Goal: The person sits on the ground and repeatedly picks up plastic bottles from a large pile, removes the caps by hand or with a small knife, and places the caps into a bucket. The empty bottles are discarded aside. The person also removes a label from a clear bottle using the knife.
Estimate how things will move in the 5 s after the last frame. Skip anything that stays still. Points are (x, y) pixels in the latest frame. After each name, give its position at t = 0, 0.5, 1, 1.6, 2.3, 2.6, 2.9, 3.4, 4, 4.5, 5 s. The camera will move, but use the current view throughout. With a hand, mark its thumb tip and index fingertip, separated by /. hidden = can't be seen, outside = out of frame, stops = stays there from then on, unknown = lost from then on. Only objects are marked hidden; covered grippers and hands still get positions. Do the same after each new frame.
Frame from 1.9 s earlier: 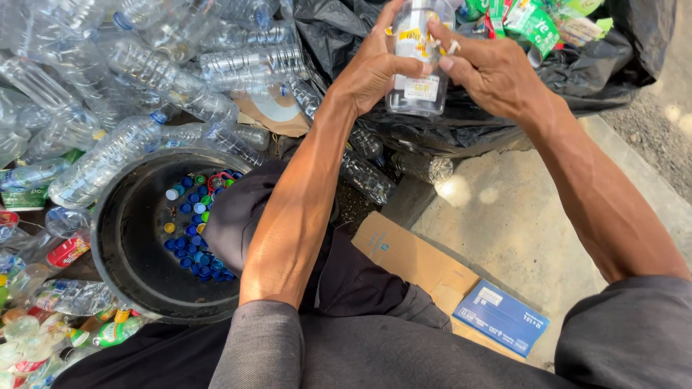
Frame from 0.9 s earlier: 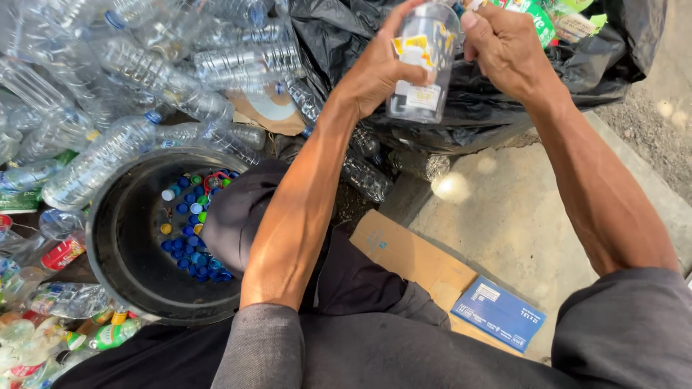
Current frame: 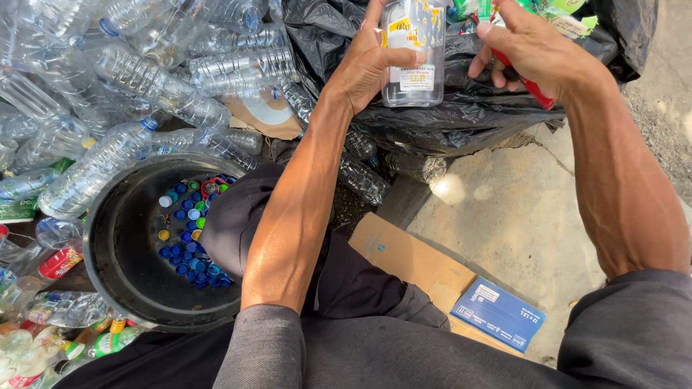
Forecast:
clear plastic bottle with yellow and white label: (413, 52) (412, 54) (410, 51) (410, 50) (417, 37) (418, 41) (419, 45) (424, 48) (426, 47) (418, 48) (415, 48)
small red utility knife: (521, 76) (535, 73) (540, 62) (531, 51) hidden hidden hidden hidden (438, 37) hidden hidden
left hand: (417, 66)/outside (415, 69)/outside (415, 66)/outside (418, 67)/outside (426, 66)/outside (431, 61)/outside (419, 65)/outside (423, 76)/(401, 5) (425, 69)/outside (414, 66)/(394, 10) (412, 70)/(389, 11)
right hand: (484, 27)/outside (490, 17)/(477, 40) (493, 29)/outside (498, 15)/(491, 31) (447, 53)/(438, 6) (445, 52)/(442, 6) (450, 41)/outside (450, 51)/(439, 10) (447, 50)/(436, 10) (435, 37)/(424, 11) (437, 20)/(424, 1)

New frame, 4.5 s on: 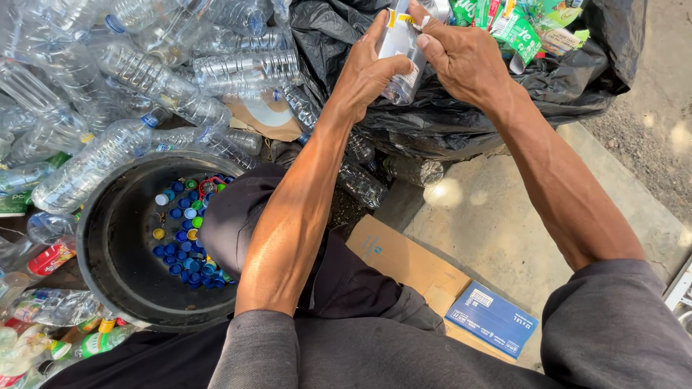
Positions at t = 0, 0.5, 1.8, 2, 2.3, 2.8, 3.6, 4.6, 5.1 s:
left hand: (405, 67)/(384, 12) (403, 71)/(380, 14) (403, 77)/(378, 13) (403, 76)/(381, 14) (405, 75)/(391, 19) (406, 75)/(390, 20) (410, 72)/(394, 21) (406, 68)/(396, 19) (408, 69)/(406, 22)
right hand: (424, 39)/(413, 13) (426, 22)/(413, 4) (416, 28)/(402, 12) (415, 38)/(403, 21) (419, 47)/(406, 30) (427, 39)/(415, 10) (431, 40)/(423, 9) (427, 59)/(417, 28) (450, 45)/(440, 10)

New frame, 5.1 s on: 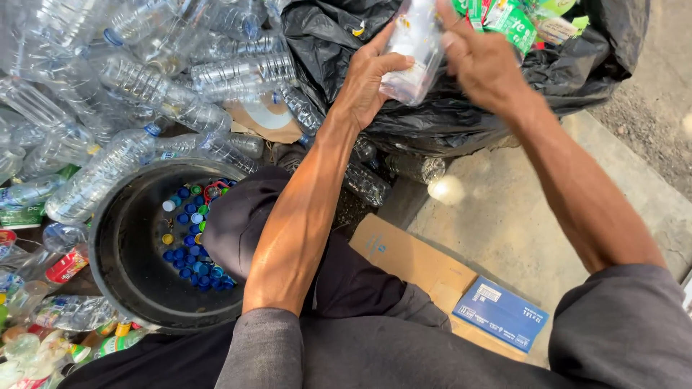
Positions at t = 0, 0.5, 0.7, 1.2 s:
clear plastic bottle with yellow and white label: (415, 51) (411, 55) (411, 53) (399, 54)
small red utility knife: (426, 45) (429, 43) (425, 45) (407, 51)
left hand: (407, 66)/(403, 19) (403, 66)/(397, 23) (402, 66)/(394, 25) (390, 64)/(378, 28)
right hand: (448, 40)/(437, 5) (437, 55)/(423, 24) (431, 58)/(420, 26) (413, 60)/(401, 32)

